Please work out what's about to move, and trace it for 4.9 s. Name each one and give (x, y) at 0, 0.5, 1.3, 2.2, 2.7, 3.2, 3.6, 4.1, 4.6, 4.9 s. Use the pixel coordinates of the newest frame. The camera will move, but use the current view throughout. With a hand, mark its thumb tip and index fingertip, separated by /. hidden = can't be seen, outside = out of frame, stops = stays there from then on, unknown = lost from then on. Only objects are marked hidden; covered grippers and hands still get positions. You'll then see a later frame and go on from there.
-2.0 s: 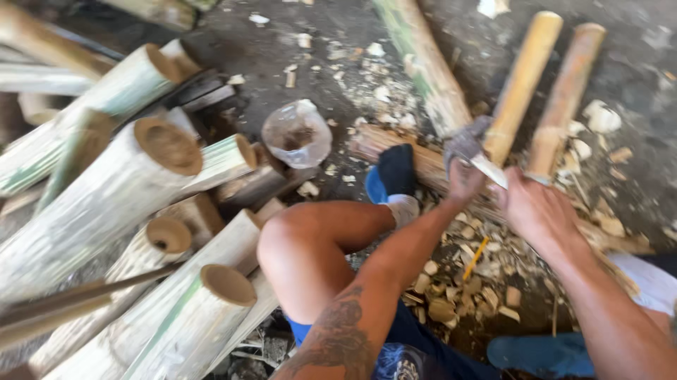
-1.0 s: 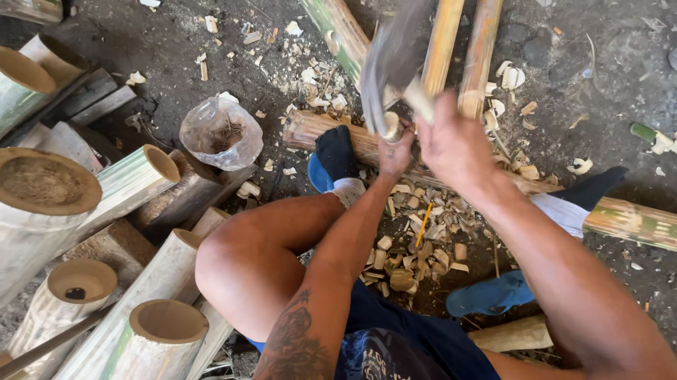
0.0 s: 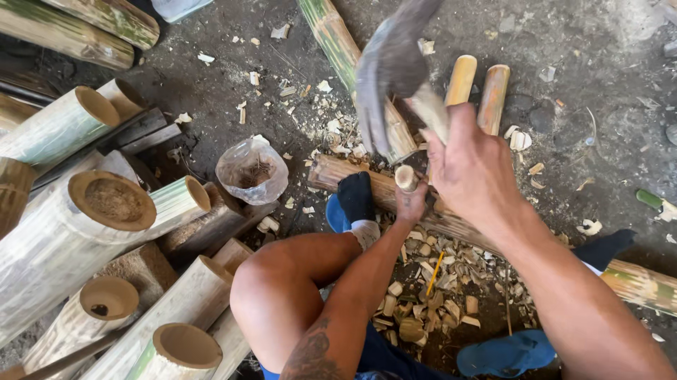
claw hammer with wooden handle: (426, 108) (414, 113) (417, 172) (469, 246) (465, 244) (481, 248) (479, 250) (483, 250) (513, 240) (581, 228)
chisel with wooden handle: (407, 183) (413, 179) (404, 183) (408, 193) (442, 161) (454, 175) (474, 155) (499, 172) (503, 189) (511, 198)
left hand: (424, 181)/(419, 174) (431, 176)/(429, 172) (426, 182)/(423, 177) (427, 186)/(423, 186) (455, 170)/(450, 162) (474, 176)/(456, 161) (488, 151)/(479, 139) (521, 177)/(516, 161) (512, 201)/(513, 173) (519, 214)/(525, 186)
right hand: (439, 148)/(448, 146) (440, 153)/(448, 150) (443, 185)/(443, 178) (461, 244)/(466, 250) (457, 243)/(465, 238) (473, 240)/(474, 246) (471, 242)/(473, 248) (475, 240)/(475, 248) (504, 242)/(504, 239) (553, 243)/(564, 233)

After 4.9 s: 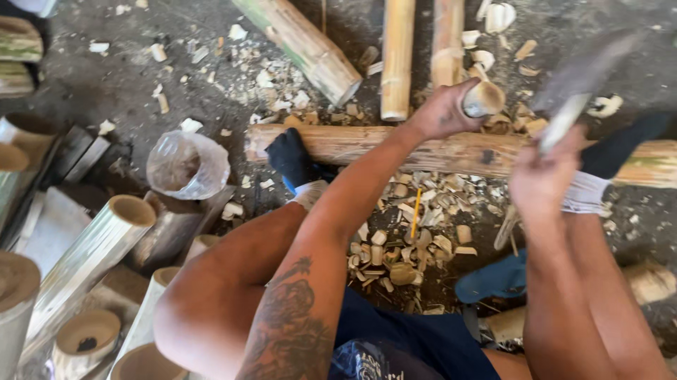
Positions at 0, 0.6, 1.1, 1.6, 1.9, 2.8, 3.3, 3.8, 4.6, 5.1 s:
claw hammer with wooden handle: (561, 125) (516, 140) (506, 148) (499, 141) (511, 165) (479, 204) (467, 195) (467, 195) (510, 103) (363, 127)
chisel with wooden handle: (473, 107) (482, 109) (479, 104) (480, 105) (476, 108) (439, 91) (369, 86) (355, 101) (381, 99) (371, 123)
left hand: (485, 125)/(488, 85) (488, 133)/(498, 105) (485, 134)/(493, 107) (484, 132)/(490, 108) (476, 122)/(479, 87) (468, 91)/(462, 71) (389, 80)/(387, 66) (367, 85)/(363, 79) (401, 99)/(395, 88) (389, 110)/(374, 97)
right hand: (528, 153)/(539, 138) (528, 158)/(538, 144) (513, 162)/(521, 153) (511, 155)/(522, 145) (503, 180)/(508, 174) (468, 200)/(467, 201) (457, 198)/(455, 197) (455, 198)/(456, 194) (492, 142)/(496, 126) (392, 142)/(386, 111)

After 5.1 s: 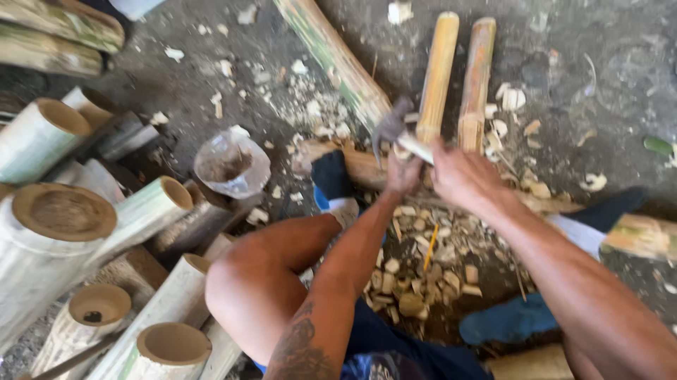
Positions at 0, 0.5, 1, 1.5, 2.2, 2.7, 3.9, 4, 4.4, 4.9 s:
claw hammer with wooden handle: (417, 148) (412, 140) (420, 140) (411, 149) (423, 127) (477, 158) (505, 251) (508, 247) (517, 248) (617, 242)
chisel with wooden handle: (403, 154) (385, 147) (402, 146) (401, 158) (408, 148) (428, 139) (480, 124) (492, 128) (495, 148) (497, 146)
left hand: (422, 146)/(410, 133) (405, 138)/(394, 128) (426, 142)/(420, 131) (424, 145)/(417, 133) (427, 145)/(426, 139) (442, 141)/(437, 132) (503, 125)/(497, 103) (510, 136)/(511, 110) (509, 157)/(516, 129) (511, 170)/(525, 136)
right hand: (441, 163)/(438, 138) (442, 156)/(439, 133) (453, 162)/(449, 139) (440, 158)/(439, 144) (451, 155)/(453, 135) (481, 189)/(486, 173) (498, 252)/(497, 249) (498, 251)/(498, 248) (504, 253)/(504, 248) (585, 247)/(594, 240)

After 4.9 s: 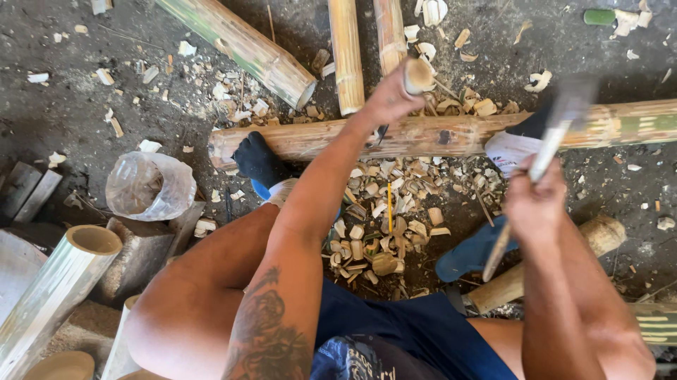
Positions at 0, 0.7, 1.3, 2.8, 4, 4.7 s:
claw hammer with wooden handle: (544, 160) (587, 125) (615, 188) (477, 174) (475, 176) (467, 182)
chisel with wooden handle: (407, 91) (435, 113) (437, 117) (415, 128) (418, 100) (412, 101)
left hand: (428, 113)/(434, 70) (434, 140)/(445, 92) (433, 141)/(445, 92) (429, 141)/(432, 109) (441, 110)/(431, 79) (422, 112)/(428, 86)
right hand: (516, 174)/(521, 165) (592, 135)/(577, 133) (563, 152)/(589, 136) (466, 180)/(468, 178) (462, 184)/(464, 178) (455, 186)/(456, 181)

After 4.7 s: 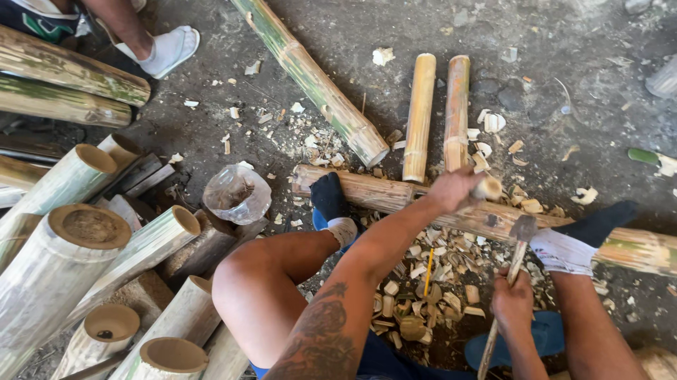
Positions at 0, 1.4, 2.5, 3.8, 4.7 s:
claw hammer with wooden handle: (512, 274) (495, 256) (484, 183) (409, 184) (498, 200)
chisel with wooden handle: (471, 190) (385, 180) (397, 183) (404, 188) (419, 167)
left hand: (478, 200)/(487, 181) (396, 176)/(391, 168) (414, 180)/(408, 172) (422, 185)/(406, 176) (435, 164)/(435, 158)
right hand: (499, 275)/(501, 271) (483, 263)/(484, 256) (478, 210)/(482, 196) (432, 195)/(423, 172) (493, 220)/(492, 212)

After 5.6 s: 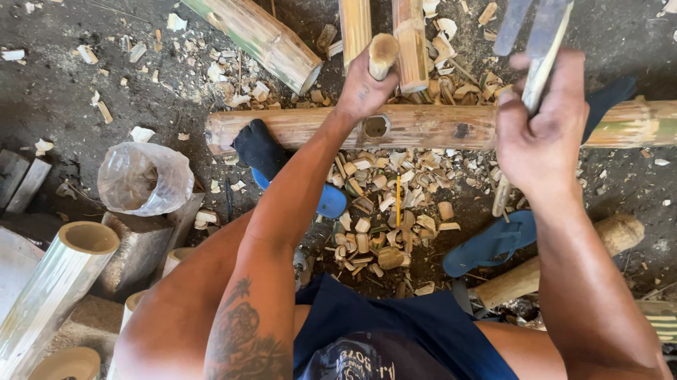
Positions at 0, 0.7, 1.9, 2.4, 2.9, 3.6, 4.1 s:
claw hammer with wooden handle: (537, 79) (414, 110) (415, 126) (474, 137) (486, 121) (535, 95) (586, 123)
chisel with wooden handle: (378, 69) (381, 100) (383, 115) (390, 96) (384, 83) (386, 87) (380, 91)
left hand: (395, 71)/(395, 55) (402, 96)/(403, 69) (401, 124)/(404, 102) (416, 101)/(412, 81) (403, 82)/(399, 56) (404, 91)/(399, 61) (395, 93)/(388, 71)
right hand: (513, 96)/(516, 75) (432, 130)/(438, 108) (422, 149)/(432, 129) (468, 151)/(469, 142) (476, 145)/(477, 138) (497, 113)/(501, 102) (502, 96)/(526, 56)

